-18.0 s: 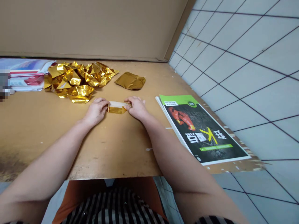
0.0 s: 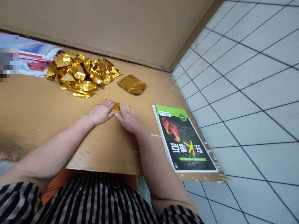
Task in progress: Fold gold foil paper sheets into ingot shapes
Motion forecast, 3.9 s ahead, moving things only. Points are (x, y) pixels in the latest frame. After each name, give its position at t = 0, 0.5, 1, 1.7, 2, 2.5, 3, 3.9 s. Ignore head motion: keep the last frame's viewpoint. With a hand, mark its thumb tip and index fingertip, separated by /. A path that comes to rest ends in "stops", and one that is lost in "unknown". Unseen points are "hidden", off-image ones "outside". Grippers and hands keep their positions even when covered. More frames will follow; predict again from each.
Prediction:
left hand: (114, 112)/(115, 104) (114, 111)/(113, 104) (113, 112)/(113, 104) (110, 109)/(111, 104) (109, 107)/(113, 105) (108, 106)/(112, 106) (108, 106)/(112, 106) (121, 113)/(122, 107)
right hand: (113, 112)/(118, 104) (119, 112)/(122, 105) (121, 111)/(123, 105) (107, 112)/(110, 103) (105, 113)/(110, 103) (105, 117)/(109, 105) (110, 118)/(114, 106) (117, 116)/(121, 105)

